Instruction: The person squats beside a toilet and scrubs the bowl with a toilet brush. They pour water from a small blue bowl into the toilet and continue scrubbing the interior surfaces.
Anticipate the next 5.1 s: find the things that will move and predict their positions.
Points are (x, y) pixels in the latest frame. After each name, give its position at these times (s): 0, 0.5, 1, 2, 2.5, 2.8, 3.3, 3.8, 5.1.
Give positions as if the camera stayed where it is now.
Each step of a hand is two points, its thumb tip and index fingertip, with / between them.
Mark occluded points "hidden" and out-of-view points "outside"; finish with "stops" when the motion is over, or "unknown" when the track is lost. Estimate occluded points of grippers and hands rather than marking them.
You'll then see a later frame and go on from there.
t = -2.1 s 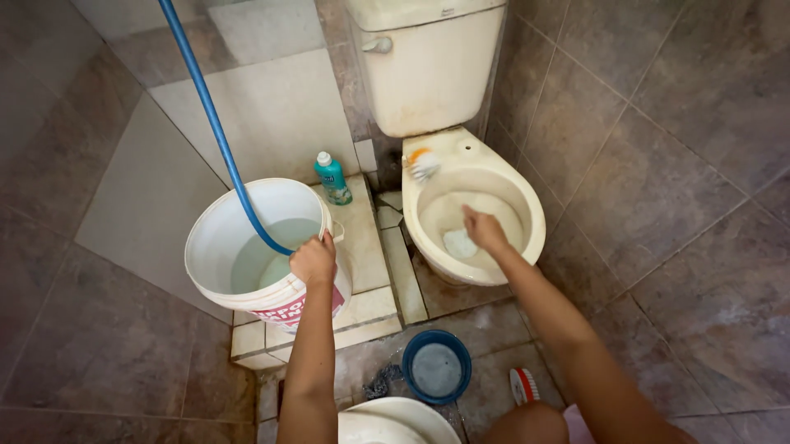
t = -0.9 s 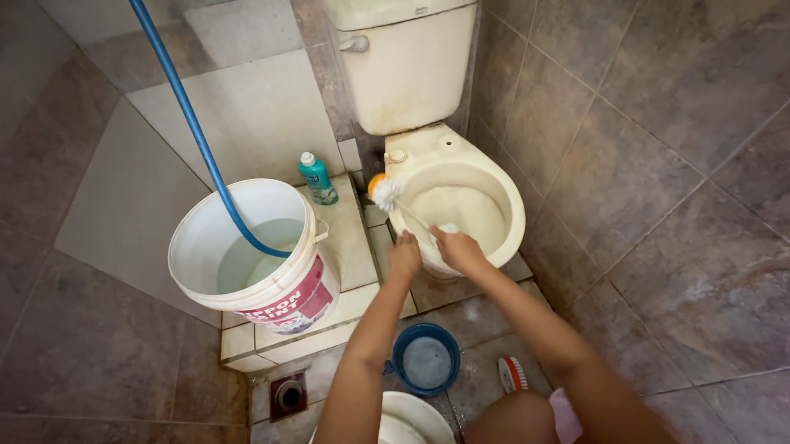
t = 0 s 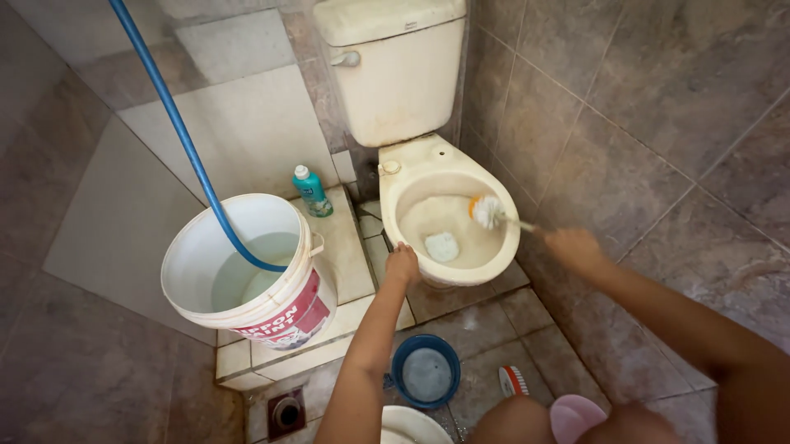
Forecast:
white and orange toilet brush: (499, 216) (500, 225) (490, 209) (477, 209) (469, 208) (492, 202) (495, 222) (461, 214) (431, 240)
left hand: (419, 274)/(407, 246) (421, 278)/(409, 247) (428, 280)/(412, 248) (425, 281)/(411, 250) (424, 281)/(409, 250) (429, 284)/(407, 250) (444, 281)/(408, 249) stops
right hand: (554, 249)/(553, 250) (550, 247)/(548, 247) (522, 215)/(525, 225) (517, 231)/(514, 231) (505, 228)/(505, 228) (533, 218)/(539, 222) (529, 232)/(541, 239) (490, 229)/(492, 230) (453, 246)/(453, 246)

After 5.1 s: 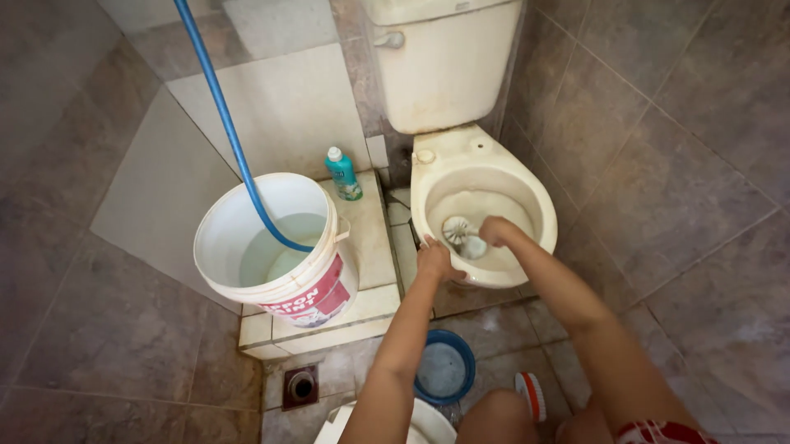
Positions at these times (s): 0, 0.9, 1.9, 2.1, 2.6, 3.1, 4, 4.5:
white and orange toilet brush: (463, 232) (494, 252) (463, 232) (459, 235) (476, 245) (469, 229) (476, 241) (485, 246)
right hand: (484, 241)/(485, 241) (535, 243)/(536, 240) (480, 244)/(482, 249) (486, 245)/(485, 246) (500, 260)/(498, 255) (476, 240)/(480, 243) (503, 246)/(500, 241) (510, 247)/(514, 245)

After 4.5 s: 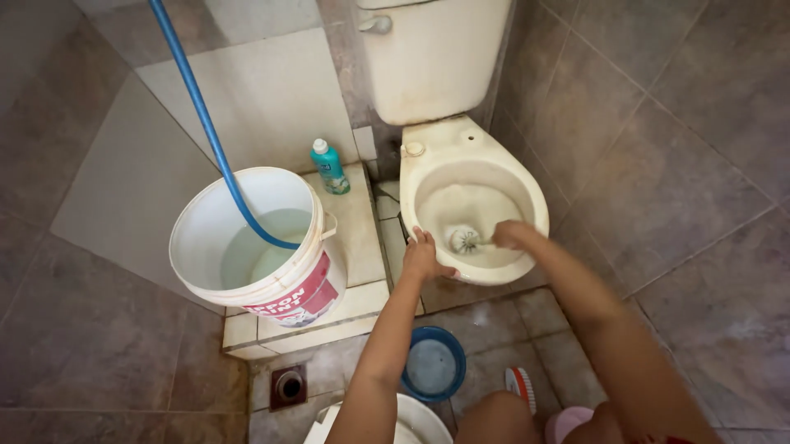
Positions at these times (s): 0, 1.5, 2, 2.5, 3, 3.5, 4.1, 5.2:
white and orange toilet brush: (472, 242) (446, 211) (448, 215) (444, 210) (450, 202) (452, 201) (441, 222) (447, 221)
right hand: (496, 243)/(500, 240) (462, 236)/(462, 230) (466, 237)/(465, 231) (447, 239)/(447, 231) (454, 230)/(457, 221) (459, 228)/(456, 228) (466, 245)/(463, 239) (464, 238)/(463, 236)

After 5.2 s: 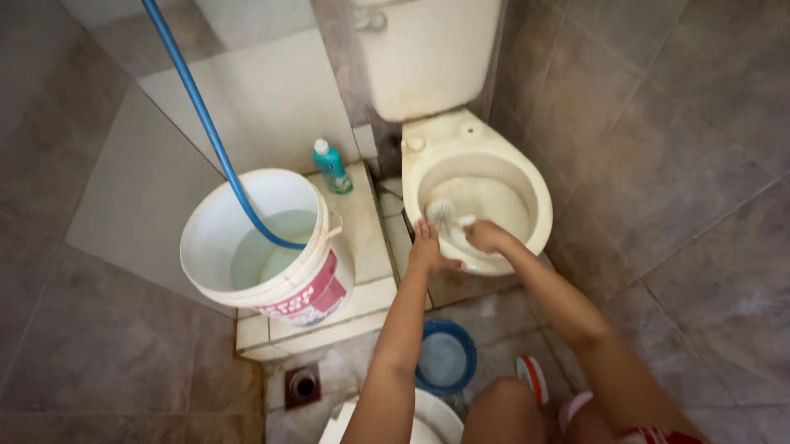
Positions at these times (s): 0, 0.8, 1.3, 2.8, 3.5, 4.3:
white and orange toilet brush: (447, 218) (444, 215) (444, 223) (503, 198) (467, 229) (473, 244)
right hand: (465, 235)/(463, 233) (468, 234)/(464, 226) (474, 240)/(470, 233) (540, 198)/(540, 204) (492, 231)/(493, 231) (514, 230)/(506, 233)

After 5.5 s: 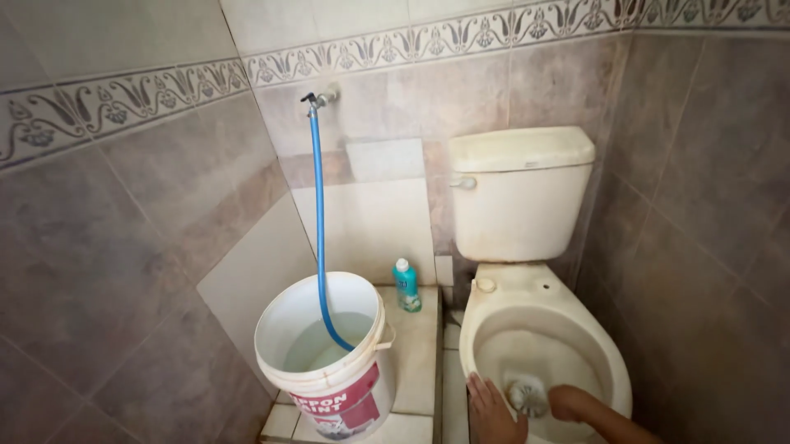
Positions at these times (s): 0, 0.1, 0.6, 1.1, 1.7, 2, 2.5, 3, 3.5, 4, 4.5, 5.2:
white and orange toilet brush: (532, 401) (527, 398) (544, 410) (522, 380) (534, 410) (532, 398) (532, 390) (527, 385) (528, 390) (526, 400) (527, 390) (559, 409)
left hand: (526, 413)/(485, 376) (515, 419)/(483, 381) (509, 413)/(476, 379) (511, 416)/(477, 383) (513, 414)/(480, 380) (512, 413)/(480, 379) (506, 403)/(477, 370) (506, 397)/(476, 367) (503, 395)/(476, 364) (501, 402)/(474, 374) stops
right hand: (554, 414)/(561, 416) (549, 415)/(553, 413) (591, 405)/(590, 416) (553, 401)/(555, 400) (576, 421)/(578, 425) (560, 418)/(564, 418) (555, 416)/(557, 416) (552, 398)/(555, 397) (551, 404)/(554, 407) (576, 401)/(574, 410) (550, 399)/(548, 394) (605, 404)/(607, 402)

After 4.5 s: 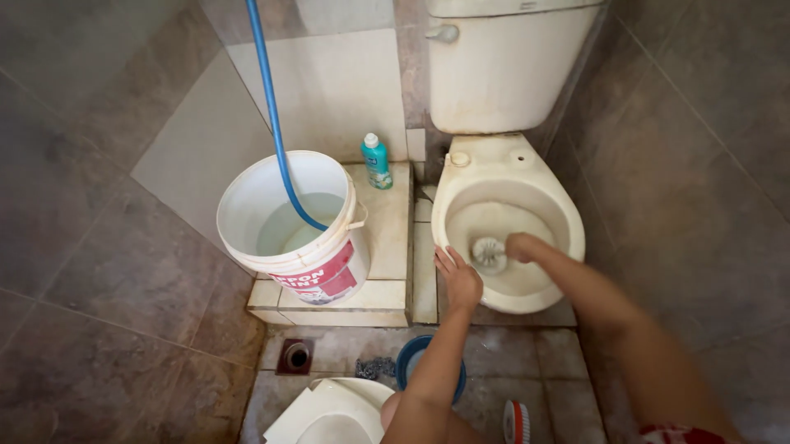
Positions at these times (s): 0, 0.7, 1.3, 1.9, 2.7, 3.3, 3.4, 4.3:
white and orange toilet brush: (492, 254) (523, 270) (499, 250) (493, 254) (496, 255) (499, 230) (495, 233) (492, 262)
right hand: (513, 260)/(511, 256) (564, 265)/(565, 262) (526, 266)/(528, 267) (516, 266)/(520, 266) (518, 267)/(521, 267) (524, 250)/(525, 249) (520, 253)/(522, 252) (506, 278)/(512, 280)

